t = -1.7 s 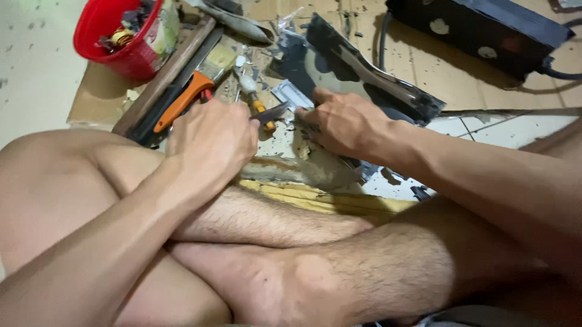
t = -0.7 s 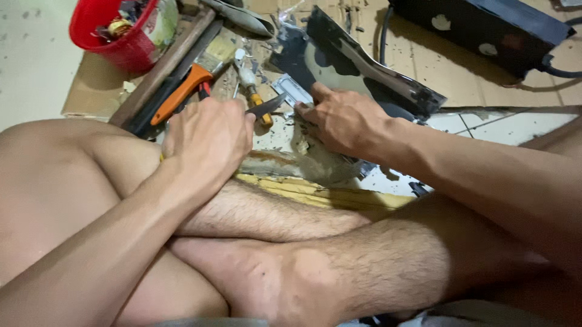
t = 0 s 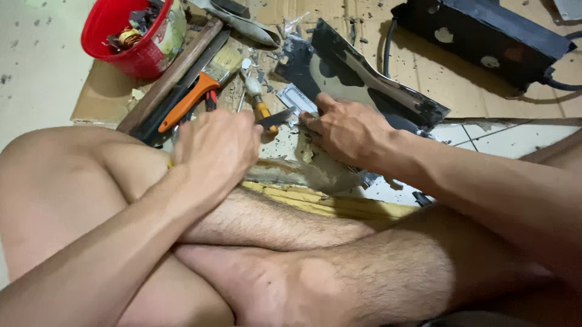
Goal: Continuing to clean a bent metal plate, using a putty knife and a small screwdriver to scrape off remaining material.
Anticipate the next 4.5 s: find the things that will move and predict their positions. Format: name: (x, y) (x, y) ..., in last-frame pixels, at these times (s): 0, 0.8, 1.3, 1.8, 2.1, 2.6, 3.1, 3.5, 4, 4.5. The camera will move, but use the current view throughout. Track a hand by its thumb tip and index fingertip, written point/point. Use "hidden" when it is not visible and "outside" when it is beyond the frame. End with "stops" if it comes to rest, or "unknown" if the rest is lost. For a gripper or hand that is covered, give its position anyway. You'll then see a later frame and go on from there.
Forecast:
bent metal plate with black coating: (353, 87) (351, 88) (353, 90) (350, 89) (351, 91) (352, 89) (353, 90) (355, 95) (355, 93) (357, 113)
yellow-handled knife: (266, 122) (262, 120) (240, 116) (220, 112) stops
small screwdriver with amber handle and white-wrapped shaft: (257, 98) (257, 98) (257, 98) (267, 115) (274, 127) (281, 120) (284, 120) (289, 119) hidden hidden
left hand: (253, 133)/(244, 143) (253, 126)/(240, 138) (230, 92)/(217, 99) (272, 99)/(234, 83) (272, 132)/(261, 113) (275, 126)/(277, 132) (277, 132)/(271, 150) (277, 144)/(278, 145) (285, 125)/(284, 122) (295, 143)/(285, 122)
right hand: (315, 139)/(320, 130) (316, 141)/(322, 135) (316, 130)/(309, 121) (328, 123)/(291, 105) (327, 135)/(295, 115) (331, 132)/(301, 124) (326, 133)/(303, 123) (323, 142)/(312, 136) (320, 146)/(317, 142) (354, 93)/(369, 82)

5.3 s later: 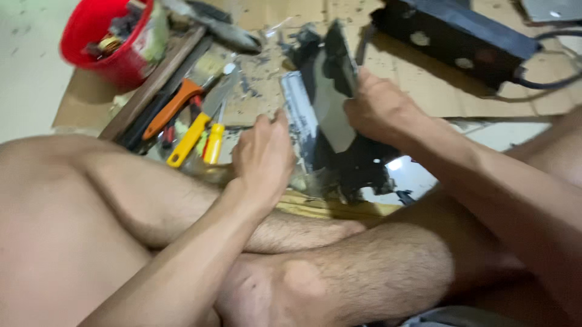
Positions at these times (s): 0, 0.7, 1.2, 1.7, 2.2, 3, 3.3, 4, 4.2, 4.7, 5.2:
bent metal plate with black coating: (336, 114) (333, 114) (333, 119) (332, 116) (332, 117) (331, 113) (337, 115) (327, 66) (379, 86) (399, 83) (398, 80)
small screwdriver with amber handle and white-wrapped shaft: hidden (282, 107) hidden hidden hidden (287, 109) (285, 107) (282, 103) (301, 74) (345, 26) (338, 33)
left hand: (276, 146)/(277, 120) (279, 132)/(280, 113) (284, 145)/(286, 125) (275, 141)/(287, 152) (287, 138)/(284, 125) (290, 138)/(285, 115) (299, 131)/(291, 120) (280, 114)/(278, 100) (298, 89)/(299, 72) (334, 37)/(340, 47) (324, 48)/(330, 64)
right hand: (349, 101)/(353, 96) (340, 113)/(355, 90) (345, 116)/(358, 98) (338, 119)/(354, 101) (340, 116)/(356, 100) (340, 113)/(356, 96) (343, 122)/(363, 100) (331, 86)/(328, 83) (360, 50)/(390, 67) (381, 42)/(389, 60) (383, 37)/(378, 56)

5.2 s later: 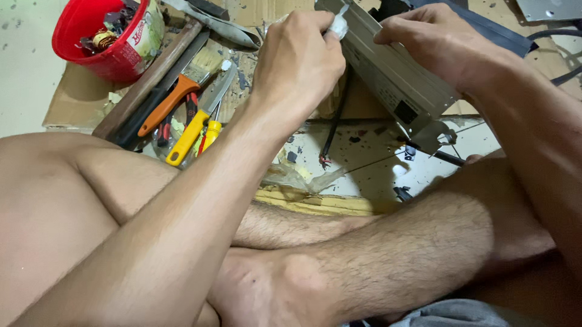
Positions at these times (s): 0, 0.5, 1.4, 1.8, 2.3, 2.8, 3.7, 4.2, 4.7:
bent metal plate with black coating: (396, 75) (375, 84) (351, 103) (355, 79) (306, 99) (324, 109) (339, 100) (341, 105) (339, 106)
small screwdriver with amber handle and white-wrapped shaft: (337, 26) (320, 30) (287, 38) (270, 33) (256, 131) (252, 127) (292, 96) (294, 108) (298, 114)
left hand: (323, 42)/(329, 59) outside/(321, 27) (283, 50)/(289, 55) (265, 46)/(271, 37) (248, 133)/(260, 134) (251, 136)/(258, 131) (282, 113)/(289, 113) (283, 124)/(291, 115) (292, 129)/(300, 132)
right hand: (381, 32)/(376, 51) (368, 7)/(359, 32) (343, 54)/(339, 67) (356, 42)/(342, 52) (282, 151)/(296, 144) (351, 88)/(353, 98) (380, 85)/(367, 66) (376, 91)/(376, 80) (371, 100)/(366, 91)

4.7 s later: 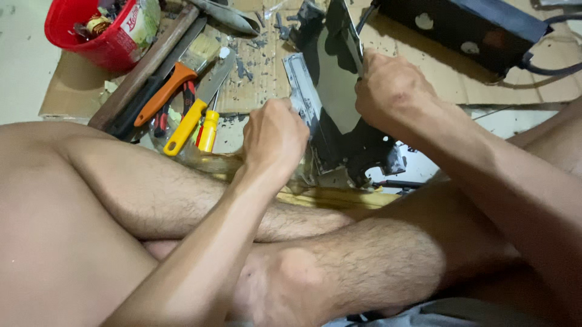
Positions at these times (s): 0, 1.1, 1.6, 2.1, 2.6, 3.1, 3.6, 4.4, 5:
left hand: (290, 119)/(298, 122) (296, 120)/(290, 109) (294, 120)/(299, 120) (294, 120)/(302, 125) (293, 124)/(300, 120) (293, 125)/(299, 120) (294, 125)/(305, 124) (289, 129)/(295, 130) (292, 117)/(296, 134)
right hand: (373, 88)/(368, 79) (375, 88)/(369, 79) (365, 89)/(367, 75) (371, 86)/(370, 83) (388, 109)/(380, 105) (384, 92)/(377, 98) (383, 109)/(376, 105) (369, 96)/(366, 81) (375, 93)/(366, 79)

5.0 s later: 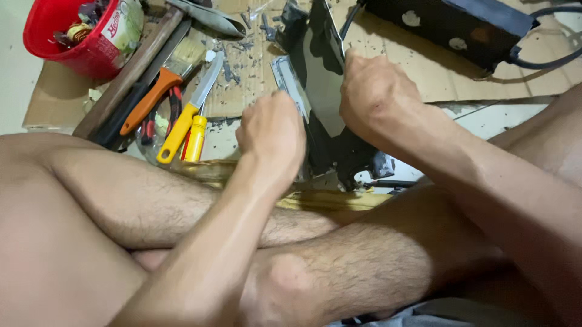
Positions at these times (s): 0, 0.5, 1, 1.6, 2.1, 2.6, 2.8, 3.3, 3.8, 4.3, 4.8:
left hand: (283, 120)/(289, 137) (284, 112)/(278, 99) (291, 117)/(294, 123) (292, 123)/(300, 126) (279, 123)/(273, 101) (286, 98)/(290, 105) (293, 103)/(292, 109) (292, 82)/(287, 89) (287, 98)/(285, 108) (293, 108)/(299, 122) (274, 112)/(292, 126)
right hand: (367, 93)/(358, 79) (356, 90)/(345, 65) (354, 99)/(349, 80) (356, 114)/(349, 65) (352, 112)/(344, 81) (354, 94)/(341, 86) (349, 98)/(345, 88) (346, 95)/(346, 88) (350, 98)/(349, 89) (356, 94)/(351, 91) (366, 102)/(357, 103)

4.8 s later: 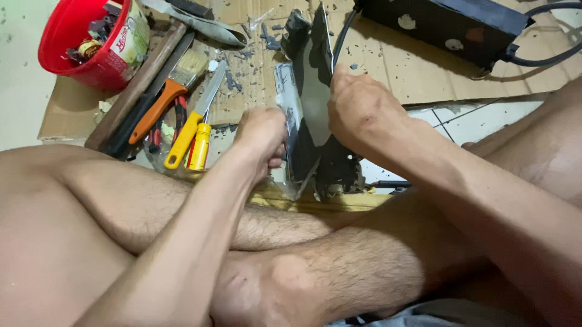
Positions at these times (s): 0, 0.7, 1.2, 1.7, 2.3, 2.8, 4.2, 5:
bent metal plate with black coating: (314, 103) (316, 107) (359, 95) (354, 92) (354, 94) (350, 93) (338, 88) (346, 96)
small screwdriver with amber handle and white-wrapped shaft: hidden (258, 72) (269, 97) (264, 108) (271, 109) (269, 107) (244, 104) (257, 124)
left hand: (270, 120)/(288, 132) (255, 89)/(260, 105) (260, 105)/(262, 117) (254, 118)/(253, 115) (253, 117)/(255, 118) (257, 114)/(254, 120) (238, 115)/(242, 113) (250, 136)/(262, 135)
right hand: (359, 106)/(350, 108) (362, 99)/(344, 72) (378, 78)/(387, 68) (379, 70)/(372, 44) (373, 74)/(379, 67) (369, 76)/(378, 71) (305, 134)/(271, 110) (318, 148)/(296, 130)

